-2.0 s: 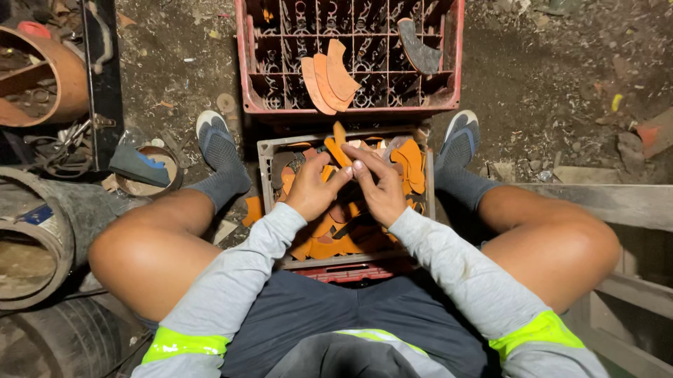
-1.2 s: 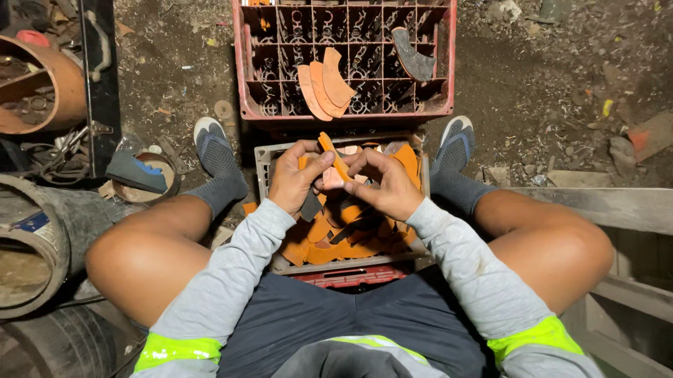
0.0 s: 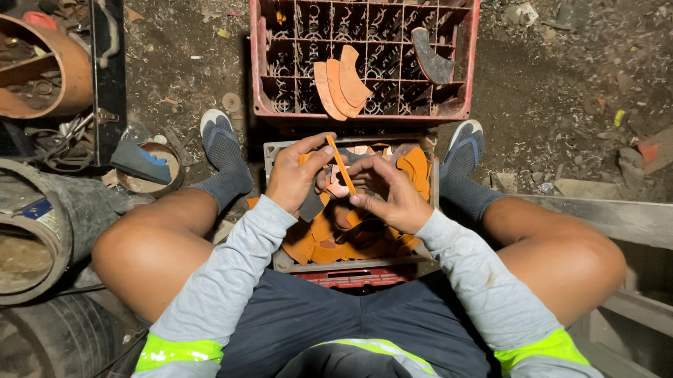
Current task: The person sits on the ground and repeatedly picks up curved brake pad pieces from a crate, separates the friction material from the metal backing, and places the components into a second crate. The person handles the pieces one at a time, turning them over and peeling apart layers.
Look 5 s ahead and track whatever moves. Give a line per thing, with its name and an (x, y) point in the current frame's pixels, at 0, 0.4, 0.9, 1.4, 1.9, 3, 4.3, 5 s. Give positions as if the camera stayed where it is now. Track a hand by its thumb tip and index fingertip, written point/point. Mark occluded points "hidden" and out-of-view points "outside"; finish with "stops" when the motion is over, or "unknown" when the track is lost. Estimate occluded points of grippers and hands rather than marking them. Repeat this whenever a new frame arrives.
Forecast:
orange curved pad pair: (342, 166) (348, 168) (350, 163) (361, 159) (357, 165) (343, 178) (341, 176) (345, 182)
left hand: (331, 150)/(335, 135) (339, 161)/(343, 135) (333, 153)/(334, 148) (328, 150)/(336, 152) (338, 157)/(345, 151) (331, 149)/(337, 147) (327, 154)/(340, 153) (333, 163)/(335, 155)
right hand: (352, 201)/(351, 174) (353, 203)/(359, 176) (368, 178)/(369, 168) (375, 159)/(378, 158) (358, 176)/(363, 171) (348, 209)/(345, 181) (353, 209)/(347, 184) (355, 212)/(348, 190)

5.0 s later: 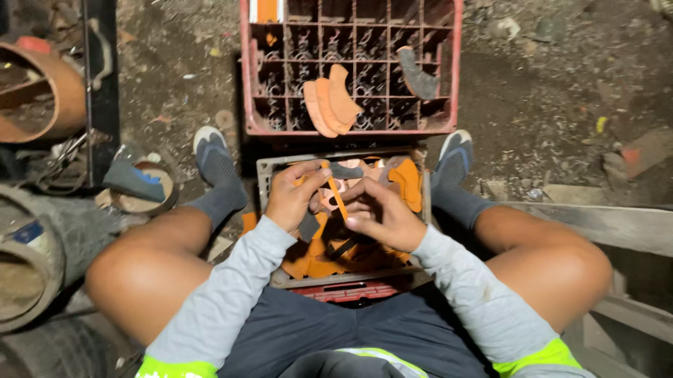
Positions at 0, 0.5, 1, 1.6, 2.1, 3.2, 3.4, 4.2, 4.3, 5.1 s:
orange curved pad pair: (336, 194) (419, 73) (409, 57) (378, 84) (378, 84) hidden hidden hidden hidden hidden
orange curved pad piece: hidden hidden hidden hidden (321, 187) (420, 74) stops
orange curved pad piece: hidden hidden hidden hidden hidden (294, 224) (329, 206) (362, 181) (365, 177) (367, 171)
orange curved pad piece: hidden hidden hidden hidden hidden hidden hidden (313, 182) (315, 180) (357, 199)
small orange pad piece: (299, 182) (306, 184) (295, 169) (195, 160) (226, 166) hidden hidden (273, 197) (278, 199) (324, 210)
left hand: (326, 175)/(328, 167) (339, 181)/(339, 165) (325, 164)/(327, 156) (222, 137)/(223, 131) (251, 149)/(248, 140) (294, 179)/(291, 171) (296, 225)/(292, 218) (296, 195)/(291, 181) (303, 195)/(296, 185) (350, 207)/(351, 195)
right hand: (348, 223)/(341, 201) (418, 108)/(432, 88) (418, 91)/(428, 63) (280, 211)/(284, 188) (341, 181)/(339, 178) (310, 229)/(313, 223) (343, 202)/(342, 195) (367, 174)/(362, 173) (372, 170)/(361, 173) (364, 178)/(358, 173)

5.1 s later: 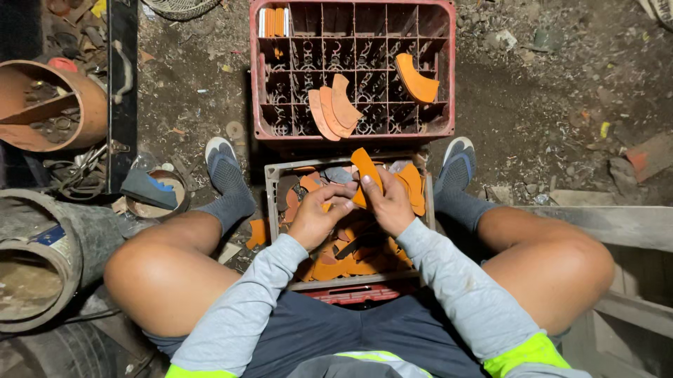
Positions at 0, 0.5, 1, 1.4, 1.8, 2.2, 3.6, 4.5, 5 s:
orange curved pad piece: (367, 171) (337, 188) (337, 192) (358, 174) (356, 184) (351, 182) (370, 181) (368, 188) (366, 192)
orange curved pad piece: (357, 196) (334, 189) (333, 194) (340, 179) hidden hidden (323, 192) (339, 194) (338, 191)
small orange pad piece: (326, 207) (303, 187) (303, 183) (292, 180) (300, 188) (305, 183) hidden hidden hidden
left hand: (351, 204)/(352, 193) (328, 174)/(332, 167) (324, 171)/(338, 155) (315, 164)/(320, 162) (322, 172)/(331, 174) (331, 176)/(334, 169) (311, 186)/(309, 169) (325, 180)/(329, 165) (325, 175)/(329, 170)
right hand: (364, 177)/(358, 173) (343, 205)/(337, 179) (337, 222)/(344, 191) (373, 185)/(374, 178) (364, 185)/(371, 174) (357, 188)/(362, 179) (352, 196)/(355, 172) (353, 192)/(355, 204) (346, 202)/(349, 199)

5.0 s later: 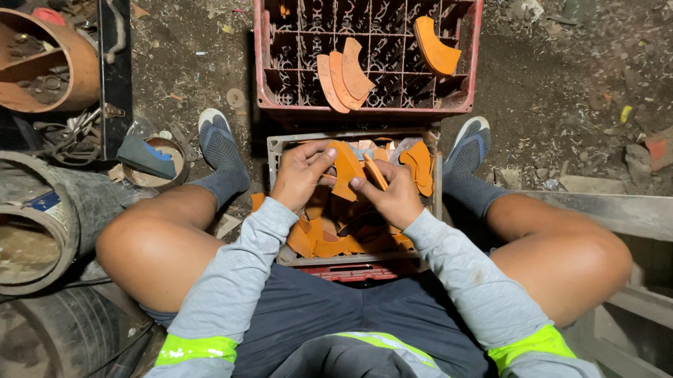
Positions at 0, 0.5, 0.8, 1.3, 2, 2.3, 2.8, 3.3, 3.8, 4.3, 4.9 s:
orange curved pad piece: (375, 172) (367, 172) (372, 167) (355, 168) (368, 160) (364, 172) (362, 167) (374, 148) (356, 179) hidden hidden
orange curved pad piece: (346, 170) (337, 175) (336, 177) (341, 190) (338, 186) (336, 186) (335, 183) (337, 184) (339, 189) (326, 171) (316, 183)
small orange pad piece: hidden (320, 183) (320, 186) (326, 199) (323, 193) (322, 192) (320, 190) (322, 193) (325, 194) hidden hidden
left hand: (334, 153)/(338, 148) (325, 156)/(325, 149) (328, 159)/(329, 148) (338, 165)/(346, 160) (332, 154)/(352, 151) (330, 152)/(346, 153) (329, 149)/(349, 146) (333, 152)/(349, 147) (333, 155)/(347, 149) (335, 170)/(330, 157) (315, 179)/(309, 174)
right hand: (354, 182)/(358, 179) (368, 170)/(361, 166) (364, 177)/(372, 164) (358, 185)/(356, 166) (354, 187)/(372, 156) (362, 182)/(372, 161) (370, 173)/(369, 168) (378, 163)/(371, 157) (367, 174)/(364, 173) (392, 171)/(394, 164) (350, 223)/(329, 205)

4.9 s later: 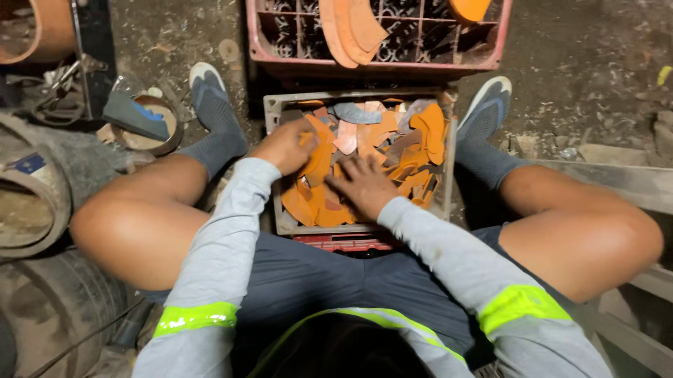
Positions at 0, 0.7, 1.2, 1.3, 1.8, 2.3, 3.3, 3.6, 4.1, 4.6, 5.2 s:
orange curved pad piece: (321, 147) (326, 134) (326, 134) (326, 134) hidden hidden hidden hidden hidden hidden hidden
reddish-brown curved pad piece: hidden hidden (360, 161) (363, 157) (364, 136) (365, 108) (378, 111) (359, 126) (348, 145) (343, 134) (343, 130)
reddish-brown curved pad piece: hidden hidden hidden hidden hidden (347, 150) (345, 134) (350, 132) (344, 146) (339, 135) (339, 132)
left hand: (320, 143)/(314, 136) (309, 173)/(313, 159) (321, 166)/(323, 150) (336, 176)/(335, 154) (332, 127)/(334, 127) (344, 129)/(357, 131) (337, 121)/(351, 122) (334, 117)/(359, 112) (336, 114)/(343, 103) (329, 110)/(341, 96) (329, 104)/(338, 88)
right hand: (356, 191)/(335, 171) (334, 205)/(334, 189) (379, 161)/(385, 157) (386, 155)/(393, 151) (395, 132)/(394, 114) (390, 119)/(396, 114) (391, 129)/(396, 113) (370, 135)/(375, 125) (348, 159)/(355, 144) (345, 168)/(361, 158) (351, 164)/(361, 147)

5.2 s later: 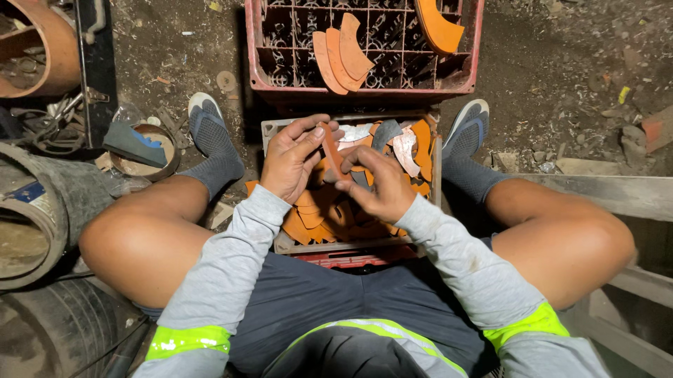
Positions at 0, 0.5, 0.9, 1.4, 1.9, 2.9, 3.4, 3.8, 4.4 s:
reddish-brown curved pad piece: (332, 152) (435, 21) (435, 14) (450, 30) stops
reddish-brown curved pad piece: (329, 154) (430, 26) (430, 19) hidden hidden hidden hidden hidden hidden
brown curved pad piece: hidden hidden hidden hidden hidden hidden (399, 135) (389, 160) (384, 127)
reddish-brown curved pad piece: hidden hidden hidden hidden (318, 159) (317, 146) (318, 143) (318, 141) (319, 137)
left hand: (319, 129)/(327, 115) (335, 151)/(340, 141) (336, 152)/(343, 144) (291, 156)/(294, 142) (312, 148)/(308, 137) (323, 148)/(319, 143) (300, 144)/(301, 134) (313, 143)/(306, 142) (298, 147)/(292, 146)
right hand: (341, 183)/(350, 167) (448, 55)/(455, 35) (445, 52)/(457, 32) (412, 109)/(419, 100) (370, 183)/(373, 163) (366, 181)/(368, 164) (404, 160)/(404, 144) (399, 171)/(395, 157) (401, 137)/(389, 136)

